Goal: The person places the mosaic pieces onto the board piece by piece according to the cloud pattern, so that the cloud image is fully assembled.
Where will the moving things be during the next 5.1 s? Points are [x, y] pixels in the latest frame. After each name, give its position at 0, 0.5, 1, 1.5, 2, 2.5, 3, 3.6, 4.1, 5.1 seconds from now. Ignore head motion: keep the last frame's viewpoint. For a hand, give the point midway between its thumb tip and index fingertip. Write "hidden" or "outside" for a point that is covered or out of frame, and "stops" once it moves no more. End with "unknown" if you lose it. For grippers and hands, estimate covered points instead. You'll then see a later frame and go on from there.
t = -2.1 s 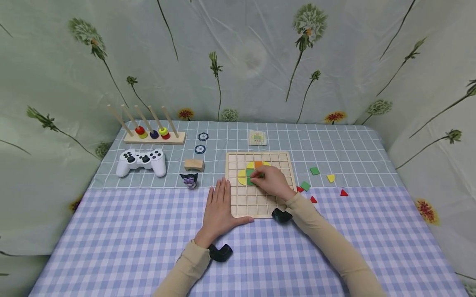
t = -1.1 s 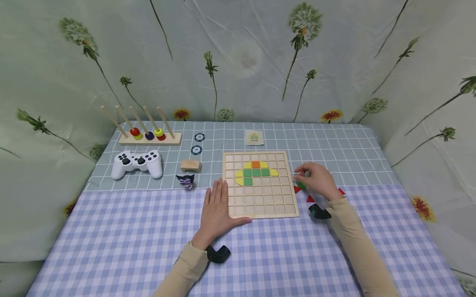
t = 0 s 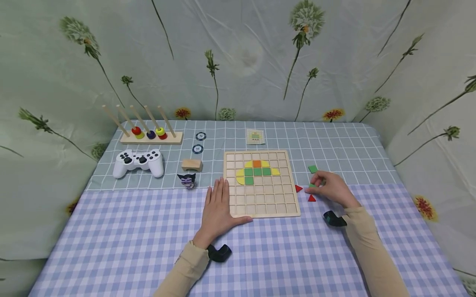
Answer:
green square tile: [312, 186] [290, 177] [259, 178] stops
green square tile: [313, 169] [313, 169] [313, 169] [313, 169] [313, 169] [311, 168] [309, 168] [275, 178] [268, 180] [268, 180]
right hand: [309, 188] [286, 178] [256, 179] [255, 179] [273, 173] [313, 170] [309, 169] [274, 179] [266, 180] [327, 172]

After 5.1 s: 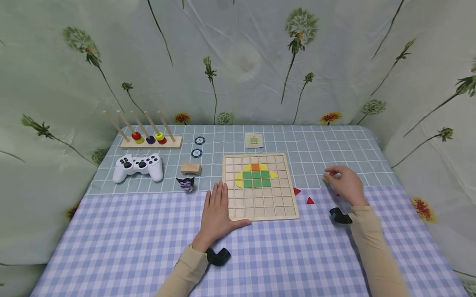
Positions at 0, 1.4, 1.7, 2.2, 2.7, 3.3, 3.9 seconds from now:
yellow quarter-circle tile: [327, 179] [290, 181] [277, 182] stops
right hand: [324, 174] [292, 182] [279, 182] [275, 182] [288, 177] [295, 190] [296, 193]

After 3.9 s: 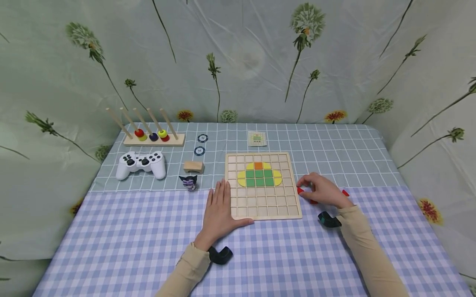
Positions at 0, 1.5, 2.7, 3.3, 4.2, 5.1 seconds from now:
red triangle tile: [300, 191] [277, 189] [251, 193] stops
red triangle tile: [312, 202] [312, 202] [312, 202] [312, 202] [314, 199] [284, 193]
right hand: [300, 193] [276, 190] [248, 193] [290, 185] [312, 201] [283, 195]

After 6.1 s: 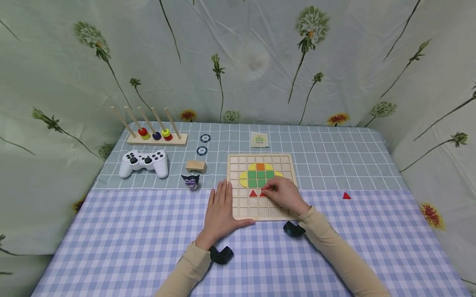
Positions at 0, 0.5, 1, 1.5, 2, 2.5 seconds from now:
red triangle tile: [347, 196] [347, 196] [347, 196] [347, 196] [339, 194] [297, 191]
right hand: [260, 193] [271, 193] [327, 192] [344, 198] [337, 196] [297, 194]

